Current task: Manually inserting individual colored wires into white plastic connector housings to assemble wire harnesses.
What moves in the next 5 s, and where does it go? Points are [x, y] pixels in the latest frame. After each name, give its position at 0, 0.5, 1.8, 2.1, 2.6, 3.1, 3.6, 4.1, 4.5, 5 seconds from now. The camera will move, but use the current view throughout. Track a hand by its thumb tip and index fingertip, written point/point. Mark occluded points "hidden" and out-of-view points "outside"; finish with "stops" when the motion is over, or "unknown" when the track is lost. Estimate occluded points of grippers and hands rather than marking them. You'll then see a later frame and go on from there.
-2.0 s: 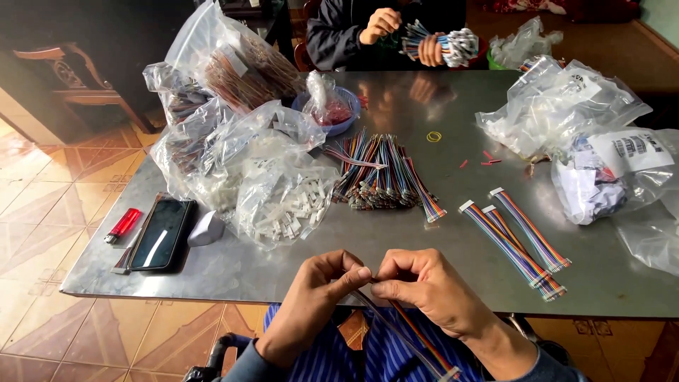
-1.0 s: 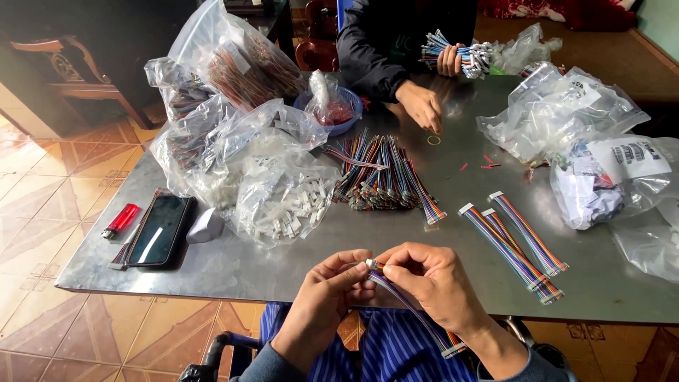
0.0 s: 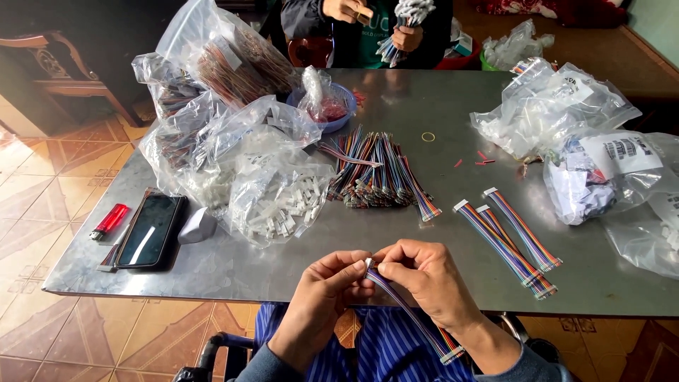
multicolored ribbon wire harness: [414, 311] [410, 304] [414, 300] [411, 295] [414, 293] [414, 294] [414, 293] [409, 294] [396, 287] [387, 282]
left hand: [364, 264]/[369, 259] [366, 268]/[367, 255] [365, 264]/[366, 251] [365, 264]/[365, 252] [366, 266]/[369, 256] [365, 265]/[368, 255] [363, 265]/[366, 255] [361, 262]/[365, 253] [356, 253]/[365, 254] [363, 253]/[366, 265]
right hand: [381, 266]/[383, 278] [381, 265]/[383, 278] [374, 261]/[381, 273] [372, 264]/[376, 271] [373, 265]/[381, 267] [372, 263]/[380, 269] [372, 266]/[378, 273] [370, 260]/[371, 271] stops

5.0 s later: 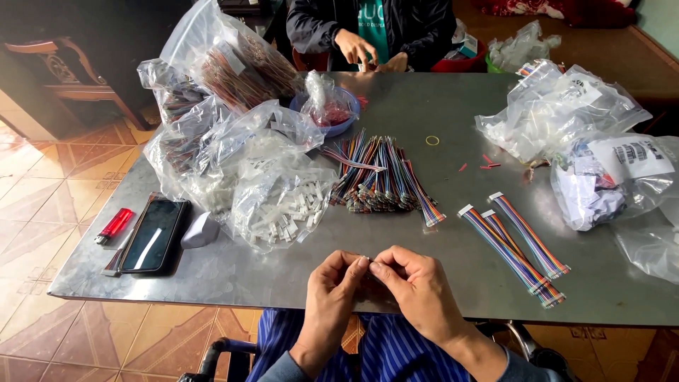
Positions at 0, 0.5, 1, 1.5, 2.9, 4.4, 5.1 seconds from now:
multicolored ribbon wire harness: [388, 291] [404, 295] [460, 251] [522, 234] stops
multicolored ribbon wire harness: [420, 192] [420, 192] [420, 192] [417, 181] [387, 259] [410, 322] [411, 294]
left hand: [365, 260]/[367, 272] [359, 251]/[353, 277] [350, 244]/[358, 251] [365, 264]/[366, 269] [374, 287]/[370, 296] [372, 269]/[362, 280] [352, 245]/[343, 246]
right hand: [373, 267]/[375, 279] [369, 274]/[372, 283] [433, 226]/[431, 236] [436, 212]/[436, 195] [365, 279]/[364, 278] [365, 290]/[382, 294] [374, 262]/[378, 270]

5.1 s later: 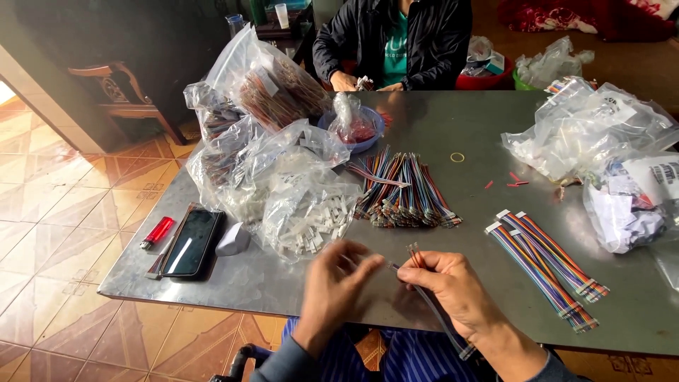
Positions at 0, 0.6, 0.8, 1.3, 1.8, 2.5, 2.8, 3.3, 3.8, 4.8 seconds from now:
multicolored ribbon wire harness: [435, 307] [444, 302] [441, 303] [439, 305] [432, 305] [439, 307] [450, 315] [444, 304] stops
white plastic connector housing: hidden hidden [381, 272] [383, 269] [384, 269] [389, 271] stops
left hand: [377, 257]/[368, 258] [339, 238]/[336, 245] [375, 274]/[377, 274] [380, 268]/[386, 258] [379, 266]/[388, 257] [384, 271]/[393, 260] stops
right hand: [398, 275]/[402, 283] [409, 271]/[420, 284] [405, 272]/[415, 287] [405, 275]/[414, 289] [396, 277]/[407, 293] [402, 280]/[415, 296] [400, 281]/[412, 293] [399, 281]/[411, 297] [398, 277]/[404, 292] [397, 280]/[410, 292]

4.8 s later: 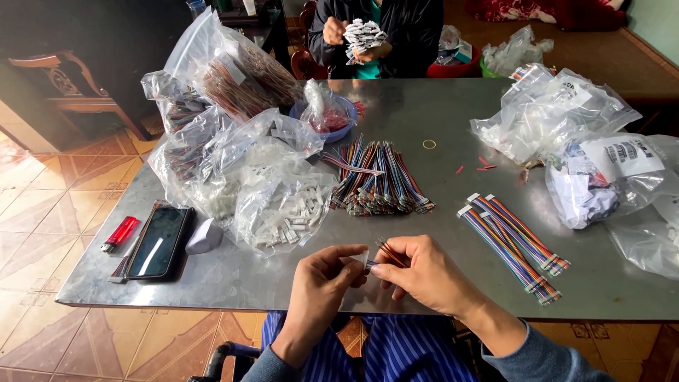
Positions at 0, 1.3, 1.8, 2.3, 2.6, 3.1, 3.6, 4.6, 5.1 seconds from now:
multicolored ribbon wire harness: [414, 284] [408, 301] [396, 292] [408, 288] [406, 299] [401, 304] [383, 290] [389, 286] [397, 302]
white plastic connector housing: [368, 260] [367, 259] [367, 257] [375, 239] [368, 256] [364, 259] [364, 260] [367, 253] [370, 249]
left hand: [362, 262]/[368, 250] [360, 257]/[359, 279] [361, 257]/[362, 277] [356, 257]/[361, 235] [363, 266]/[365, 253] [359, 263]/[367, 259] [359, 259]/[364, 273] [362, 258]/[361, 275] [361, 258]/[368, 270]
right hand: [371, 268]/[384, 279] [369, 265]/[372, 282] [367, 269]/[381, 291] [378, 252]/[375, 258] [371, 270]/[374, 283] [371, 267]/[373, 283] [367, 269]/[376, 286] [371, 269]/[381, 285] [372, 259]/[375, 276]

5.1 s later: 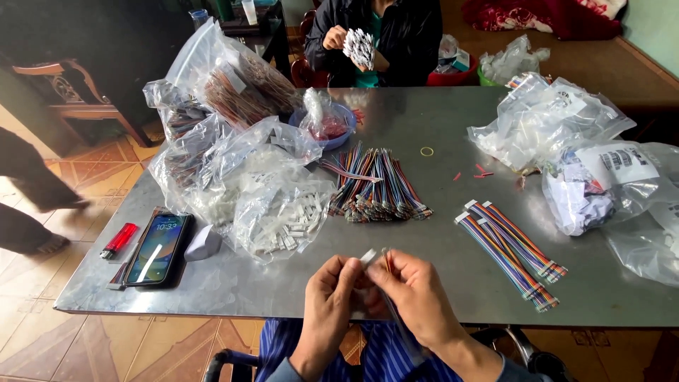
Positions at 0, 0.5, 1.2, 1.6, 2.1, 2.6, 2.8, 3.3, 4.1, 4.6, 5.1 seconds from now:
multicolored ribbon wire harness: [395, 309] [369, 261] [378, 271] [384, 294] [394, 333] [404, 323] [408, 319] [411, 324] [412, 327] [410, 329] [397, 320]
white plastic connector housing: [368, 256] [351, 195] [369, 209] [375, 239] hidden hidden hidden [361, 274] stops
left hand: [359, 265]/[366, 277] [382, 301]/[379, 316] [387, 318]/[380, 331] [396, 351]/[386, 361] [370, 278]/[362, 283] [362, 269]/[359, 284] [362, 265]/[365, 271] [357, 272]/[360, 268] [355, 271]/[365, 267] [361, 272]/[365, 276] [362, 267]/[361, 279]
right hand: [370, 266]/[373, 283] [378, 268]/[367, 267] [379, 275]/[377, 274] [386, 258]/[384, 258] [363, 294]/[375, 302] [366, 278]/[369, 290] [375, 276]/[374, 283] [380, 270]/[376, 281] [376, 272]/[373, 284] [373, 276]/[372, 285] [369, 280]/[367, 283]

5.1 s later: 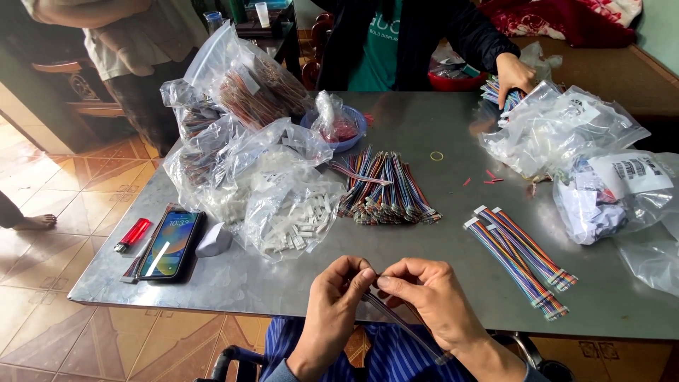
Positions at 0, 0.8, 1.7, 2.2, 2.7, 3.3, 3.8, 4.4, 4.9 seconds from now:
multicolored ribbon wire harness: [406, 323] [424, 324] [418, 330] [419, 328] [426, 327] [427, 323] [426, 316] [412, 302] [409, 301]
white plastic connector housing: [370, 279] [367, 282] [371, 275] [372, 275] [375, 277] [375, 273] [374, 268] stops
left hand: [373, 269]/[371, 280] [366, 283]/[366, 277] [365, 276]/[367, 270] [366, 277]/[369, 271] [371, 283]/[375, 271] [374, 277]/[373, 268] [373, 272]/[374, 263] [371, 263]/[381, 270] [374, 266]/[377, 283]
right hand: [379, 282]/[377, 285] [394, 274]/[392, 278] [384, 280]/[384, 289] [385, 279]/[387, 289] [386, 279]/[389, 290] [386, 275]/[386, 288] [384, 270]/[385, 282] [385, 270]/[388, 285] [382, 272]/[382, 285]

